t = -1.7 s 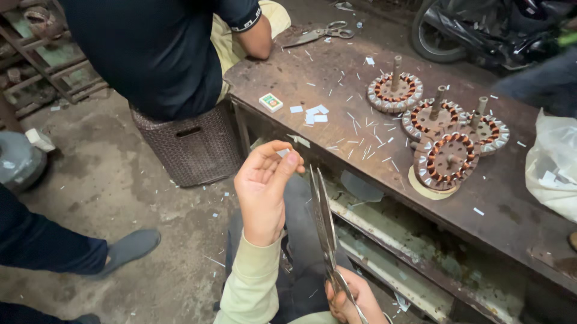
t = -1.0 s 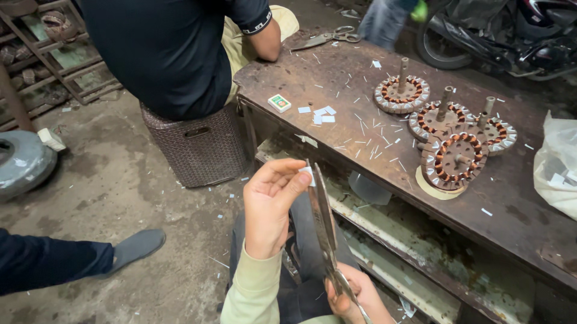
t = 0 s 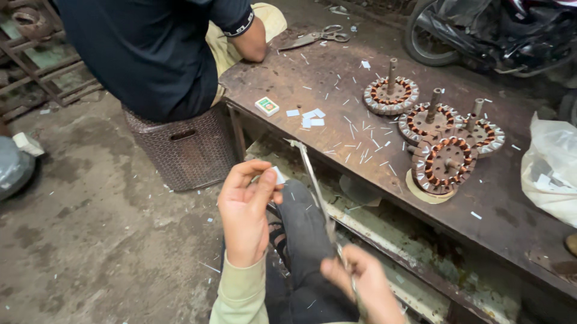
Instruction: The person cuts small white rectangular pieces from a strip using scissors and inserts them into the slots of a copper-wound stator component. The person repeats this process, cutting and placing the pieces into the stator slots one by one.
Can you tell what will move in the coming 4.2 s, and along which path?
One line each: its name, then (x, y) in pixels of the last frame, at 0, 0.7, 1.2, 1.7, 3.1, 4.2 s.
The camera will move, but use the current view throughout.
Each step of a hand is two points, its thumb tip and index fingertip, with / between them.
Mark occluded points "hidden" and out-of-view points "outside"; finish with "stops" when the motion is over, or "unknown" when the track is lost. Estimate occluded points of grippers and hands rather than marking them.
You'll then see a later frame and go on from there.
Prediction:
large steel scissors: (331, 229) (339, 133) (347, 131) stops
small white insulation piece: (279, 176) (305, 165) (337, 181) (353, 200) hidden (428, 140)
left hand: (272, 175)/(268, 166) (301, 173)/(300, 166) (332, 185)/(334, 179) (352, 200)/(350, 200) (419, 163)/(419, 143) (429, 146)/(418, 137)
right hand: (323, 268)/(341, 277) (342, 158)/(351, 151) (344, 189)/(343, 179) (357, 202)/(358, 193) (429, 144)/(436, 137) (433, 143)/(428, 131)

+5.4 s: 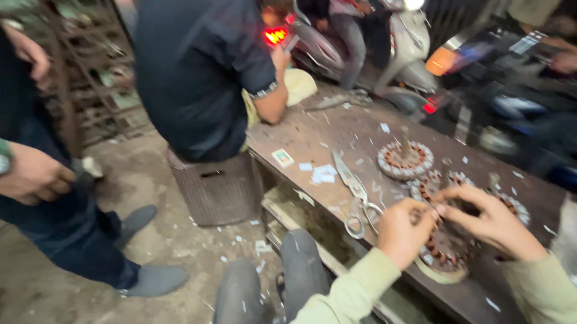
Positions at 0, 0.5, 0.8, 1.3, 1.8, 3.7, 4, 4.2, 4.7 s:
large steel scissors: (358, 191) (358, 191) (355, 182) (359, 248) (342, 270) hidden (334, 270) (322, 283) (321, 299)
small white insulation piece: (306, 167) (306, 167) (306, 160) (330, 207) (339, 227) (270, 223) (274, 229) (271, 224) (271, 246)
left hand: (440, 211)/(426, 213) (334, 168)/(334, 165) (301, 158)/(304, 157) (332, 210)/(335, 203) (341, 231)/(342, 223) (272, 222)/(272, 208) (275, 228)/(271, 215) (269, 222)/(266, 211) (274, 241)/(268, 226)
right hand: (445, 213)/(439, 200) (424, 224)/(432, 215) (352, 217)/(365, 206) (357, 274)/(353, 270) (323, 287)/(334, 295) unknown

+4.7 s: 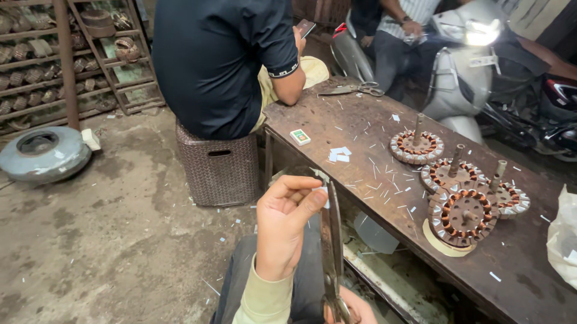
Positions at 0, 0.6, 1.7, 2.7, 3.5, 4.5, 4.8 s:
large steel scissors: (333, 274) (330, 284) (337, 281) (360, 229) (376, 177) stops
small white insulation piece: (324, 196) (315, 199) (330, 200) (320, 187) (362, 198) (416, 248) (473, 201)
left hand: (321, 196)/(315, 184) (315, 200)/(310, 182) (329, 206)/(326, 187) (318, 189)/(313, 176) (356, 202)/(358, 194) (409, 242)/(400, 235) (441, 209)/(434, 192)
right hand: (335, 309)/(326, 287) (338, 312)/(329, 299) (330, 323)/(327, 309) (348, 267)/(356, 273) (368, 208)/(368, 200) (418, 254)/(425, 240) (466, 208)/(475, 205)

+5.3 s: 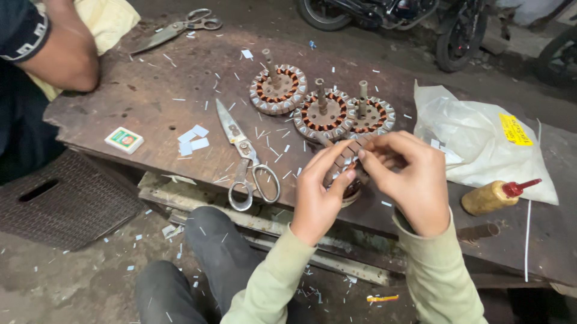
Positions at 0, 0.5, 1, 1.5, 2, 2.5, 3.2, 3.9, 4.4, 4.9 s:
large steel scissors: (243, 148) (243, 148) (243, 148) (243, 148) (243, 148) (243, 148) (243, 148) (270, 181) (266, 233) (267, 237)
copper-wound stator: (347, 165) (363, 167) (370, 177) (372, 184) (373, 183) (354, 158) (337, 163) stops
small white insulation piece: (360, 155) (379, 162) (384, 178) (377, 174) (380, 172) hidden hidden hidden hidden hidden
small white insulation piece: (186, 148) (186, 148) (186, 148) (186, 148) (186, 148) (186, 148) (182, 149) (222, 180) (246, 195) (251, 203)
left hand: (351, 173)/(348, 142) (362, 180)/(364, 150) (378, 189)/(367, 164) (376, 191)/(365, 171) (376, 193)/(367, 169) (349, 172)/(337, 160) (193, 151)/(183, 143) (216, 186)/(214, 175) (249, 200)/(245, 189) (251, 205)/(248, 196)
right hand: (364, 155)/(370, 149) (377, 168)/(393, 153) (386, 179)/(386, 157) (380, 181)/(387, 161) (380, 180)/(395, 164) (360, 154)/(366, 136) (273, 169)/(279, 161) (265, 221)/(279, 215) (259, 272)/(264, 266) (255, 264)/(269, 260)

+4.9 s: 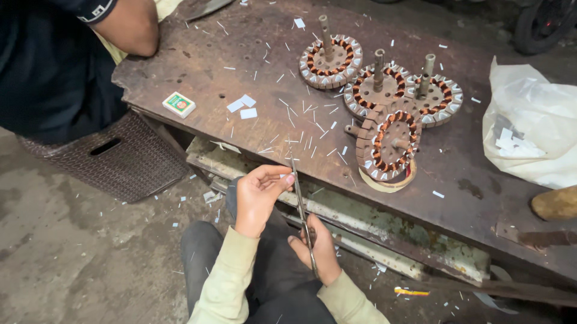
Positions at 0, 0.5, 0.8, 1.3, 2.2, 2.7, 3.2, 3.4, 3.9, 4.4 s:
large steel scissors: (302, 214) (300, 210) (308, 143) (302, 125) (289, 258) (294, 257) (298, 255) (296, 257) (292, 261) (298, 259)
small white insulation piece: (290, 178) (278, 167) (276, 166) (277, 160) (257, 172) (246, 208) (227, 199) (244, 202) (251, 200) (255, 205)
left hand: (291, 179)/(289, 171) (282, 172)/(278, 161) (279, 174)/(274, 161) (269, 168)/(272, 155) (248, 187)/(246, 169) (230, 233)/(222, 211) (223, 237)/(219, 200) (234, 229)/(223, 210) (237, 224)/(228, 201) (241, 229)/(233, 208)
right hand: (289, 238)/(302, 236) (288, 240)/(301, 242) (305, 185)/(317, 180) (304, 166)/(320, 151) (306, 307)/(286, 298) outside/(310, 309) (303, 302)/(296, 298) (317, 304)/(295, 302) (316, 320)/(297, 307) outside/(312, 315)

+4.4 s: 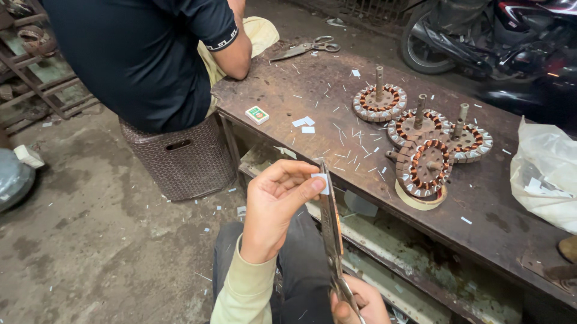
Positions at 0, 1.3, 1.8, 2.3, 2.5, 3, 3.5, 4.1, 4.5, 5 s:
large steel scissors: (334, 252) (348, 139) stops
copper-wound stator: (424, 166) (424, 166) (424, 166) (424, 166) (424, 166) (424, 166) (447, 165) (456, 171) (444, 174) (447, 176)
small white insulation piece: (320, 183) (340, 183) (365, 199) (370, 221) (380, 227) (436, 141) (464, 164) (467, 170) (468, 174) (467, 181)
left hand: (318, 184)/(314, 170) (333, 188)/(335, 180) (359, 200)/(362, 194) (371, 218)/(362, 219) (374, 222)/(362, 220) (410, 157)/(396, 134) (444, 173)/(454, 146) (454, 180)/(469, 152) (452, 179)/(460, 155) (464, 180)/(463, 157)
right hand: (343, 311)/(338, 308) (348, 194)/(347, 182) (375, 201)/(371, 195) (375, 218)/(373, 213) (379, 234)/(381, 219) (433, 150)/(438, 144) (463, 164)/(468, 160) (480, 173)/(485, 166) (470, 180)/(478, 160) (471, 188)/(476, 170)

